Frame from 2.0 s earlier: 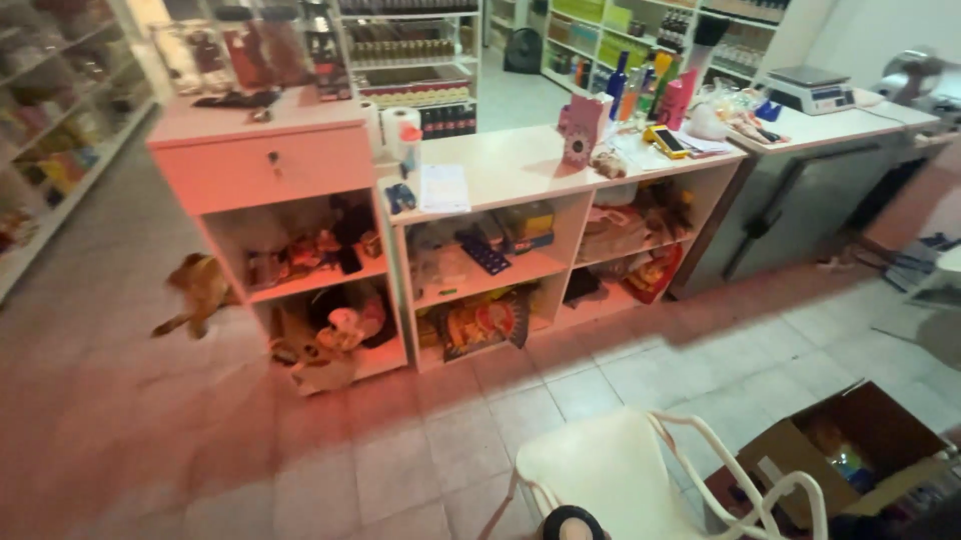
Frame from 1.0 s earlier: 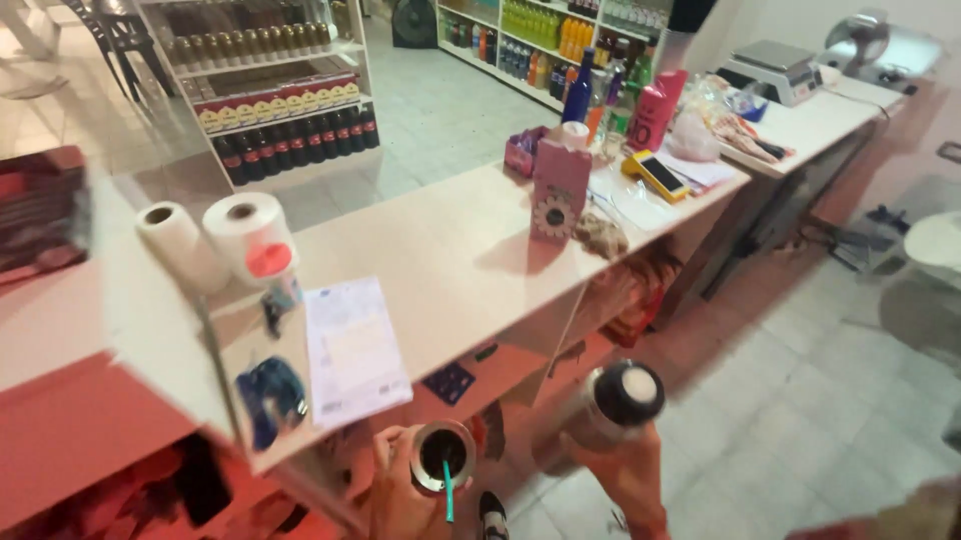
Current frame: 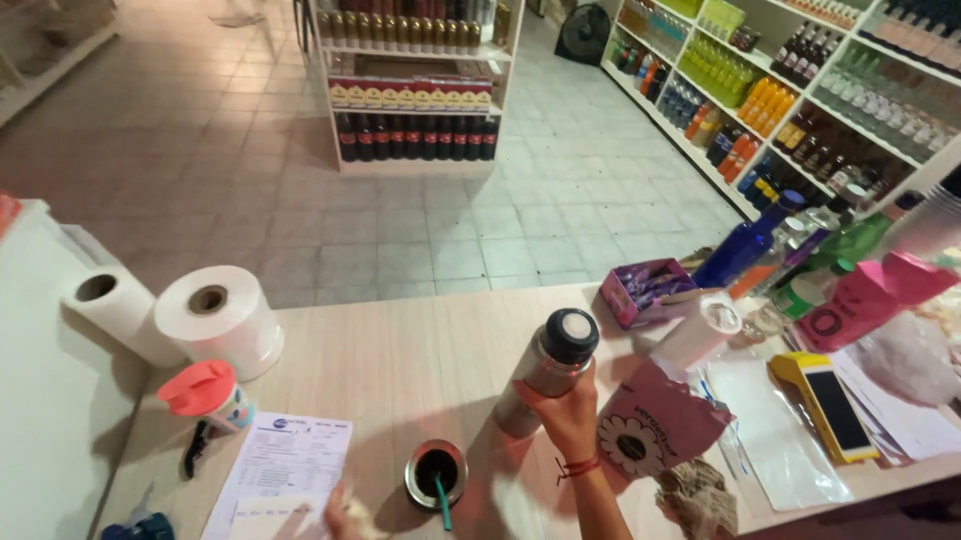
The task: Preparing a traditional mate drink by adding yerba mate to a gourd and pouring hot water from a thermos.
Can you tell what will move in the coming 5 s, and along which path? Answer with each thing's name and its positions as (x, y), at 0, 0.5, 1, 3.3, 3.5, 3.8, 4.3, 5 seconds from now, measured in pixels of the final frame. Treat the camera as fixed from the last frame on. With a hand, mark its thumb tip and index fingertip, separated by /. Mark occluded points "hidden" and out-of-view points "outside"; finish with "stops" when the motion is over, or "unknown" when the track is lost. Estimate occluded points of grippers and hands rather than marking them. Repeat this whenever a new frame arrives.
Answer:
small bottle with coral cap: (209, 396) (209, 396) (209, 396) (219, 400) (215, 389) (178, 394) (143, 398) (143, 398)
small piece of bread: (357, 515) (334, 489) (328, 533) hidden hidden outside outside outside
paper invoices with note: (281, 480) (281, 480) (281, 480) (281, 480) (281, 480) (281, 480) (281, 480) outside
black folding corkscrew: (195, 449) (195, 449) (195, 449) (195, 449) (195, 449) (195, 449) (143, 463) (145, 464)
left hand: (344, 503)/(318, 487) (364, 501)/(333, 459) outside/(334, 522) unknown
right hand: (517, 387)/(565, 348) (548, 502)/(577, 450) outside (234, 442)/(268, 391) (234, 421)/(260, 382) (209, 434)/(227, 402) (175, 486)/(178, 464) outside

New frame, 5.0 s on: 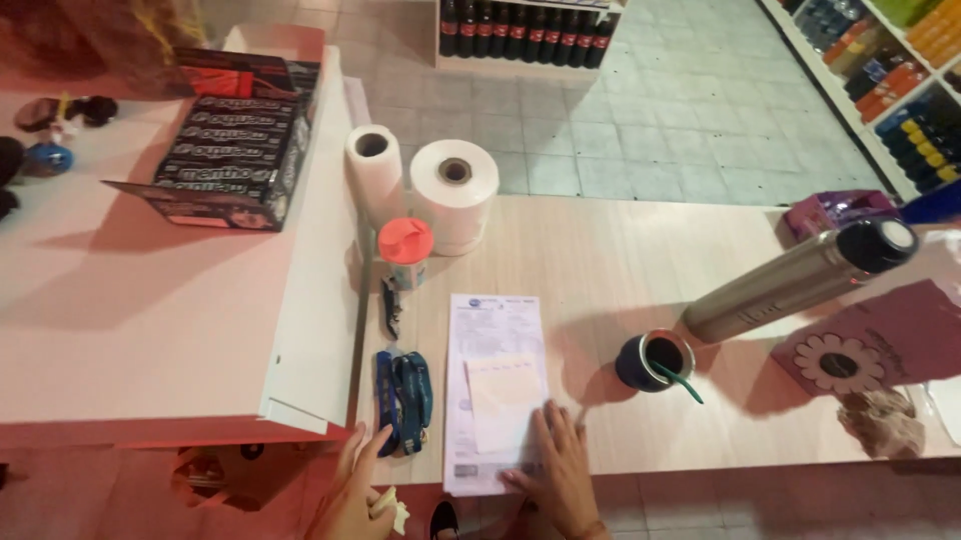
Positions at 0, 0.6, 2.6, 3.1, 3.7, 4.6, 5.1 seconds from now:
pink yerba mate bag: (868, 345) (868, 345) (868, 345) (872, 346) (872, 360) (808, 359) (811, 352)
small piece of bread: (390, 509) (443, 486) (557, 421) stops
paper invoices with note: (497, 393) (475, 359) stops
left hand: (386, 506)/(390, 429) (439, 486)/(441, 418) (644, 434)/(647, 413) (696, 398)/(708, 378) (687, 394)/(699, 379) (697, 397)/(698, 392) (697, 397)/(696, 395)
right hand: (505, 472)/(538, 410) (530, 377)/(565, 343) (838, 401)/(858, 399) (837, 374)/(858, 378) (826, 380)/(859, 379) (881, 398)/(868, 335) (890, 384)/(856, 324)

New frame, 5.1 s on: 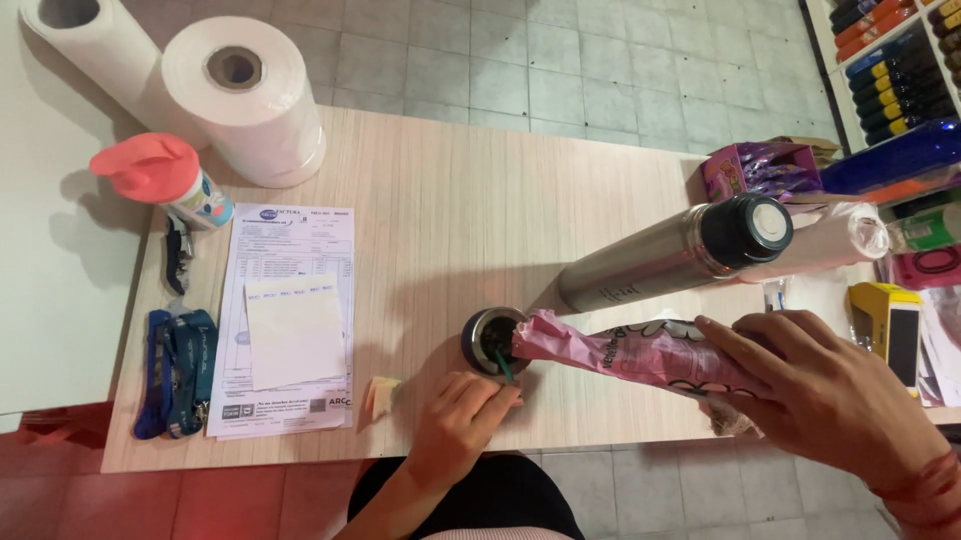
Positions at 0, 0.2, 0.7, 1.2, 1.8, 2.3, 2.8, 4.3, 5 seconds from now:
left hand: (517, 391)/(513, 390) (515, 392)/(512, 390) (518, 395)/(511, 390) (519, 390)/(513, 389) (516, 389)/(514, 387) (515, 388)/(512, 386) (514, 391)/(513, 387) (515, 394)/(502, 392) (506, 400)/(483, 373)
right hand: (723, 394)/(703, 323) (728, 394)/(707, 320) (723, 395)/(700, 319) (723, 386)/(699, 321) (716, 385)/(693, 318) stops

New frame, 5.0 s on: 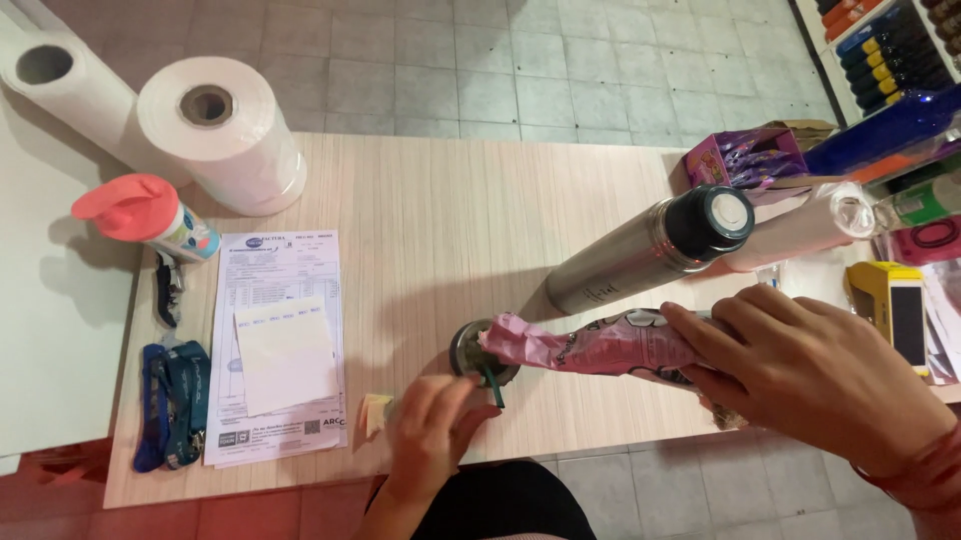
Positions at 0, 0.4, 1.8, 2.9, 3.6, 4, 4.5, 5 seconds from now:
pink yerba mate bag: (605, 343) (602, 343) (602, 336) (602, 333) (601, 335) (604, 335) (634, 353) (612, 389)
left hand: (494, 407)/(468, 382) (507, 400)/(451, 324) (489, 380)/(485, 366) (488, 384)/(487, 367) (489, 383)/(490, 368) (489, 381)/(491, 368) (487, 385)/(487, 367) (479, 379)/(486, 371)
right hand: (689, 373)/(676, 314) (687, 370)/(675, 313) (678, 356)/(673, 304) (680, 350)/(673, 302) (678, 356)/(669, 304) (681, 358)/(675, 304) (708, 370)/(704, 322) (655, 421)/(668, 407)

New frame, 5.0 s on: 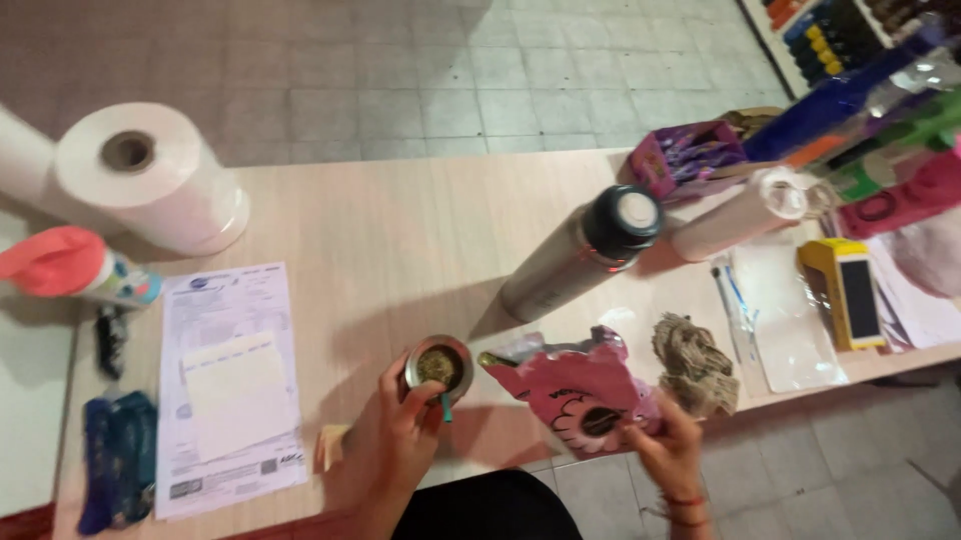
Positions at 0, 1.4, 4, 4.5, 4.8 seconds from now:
pink yerba mate bag: (578, 393) (600, 400) hidden (115, 527) outside
small piece of bread: (330, 445) (330, 445) (279, 528) hidden hidden
left hand: (439, 398)/(443, 389) (568, 386)/(570, 366) outside unknown

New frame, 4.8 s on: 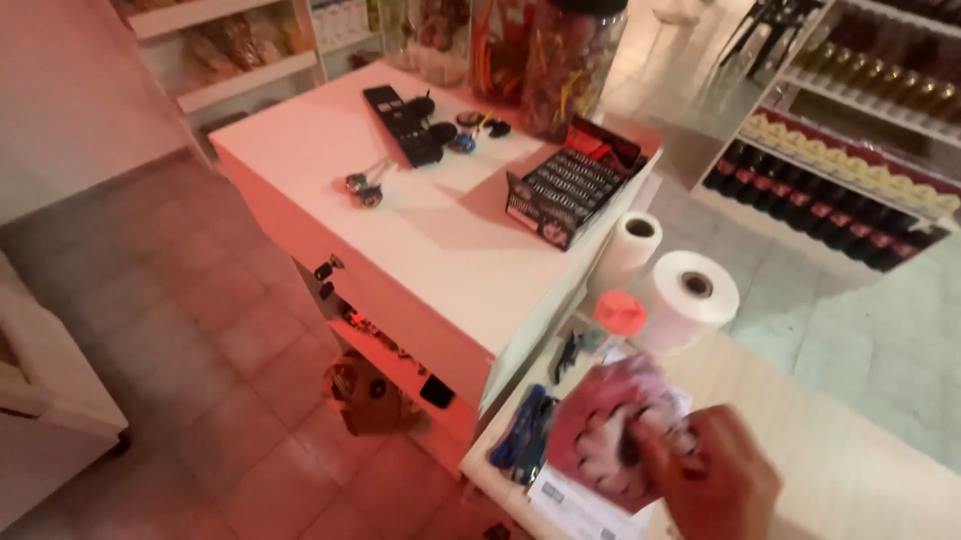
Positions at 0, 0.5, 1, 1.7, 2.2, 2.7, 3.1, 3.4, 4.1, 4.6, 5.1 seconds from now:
pink yerba mate bag: (619, 435) (704, 470) (666, 375) (682, 366) stops
right hand: (648, 423)/(686, 452) (726, 463)/(751, 508) (673, 394)/(710, 374) outside outside outside outside outside outside outside outside

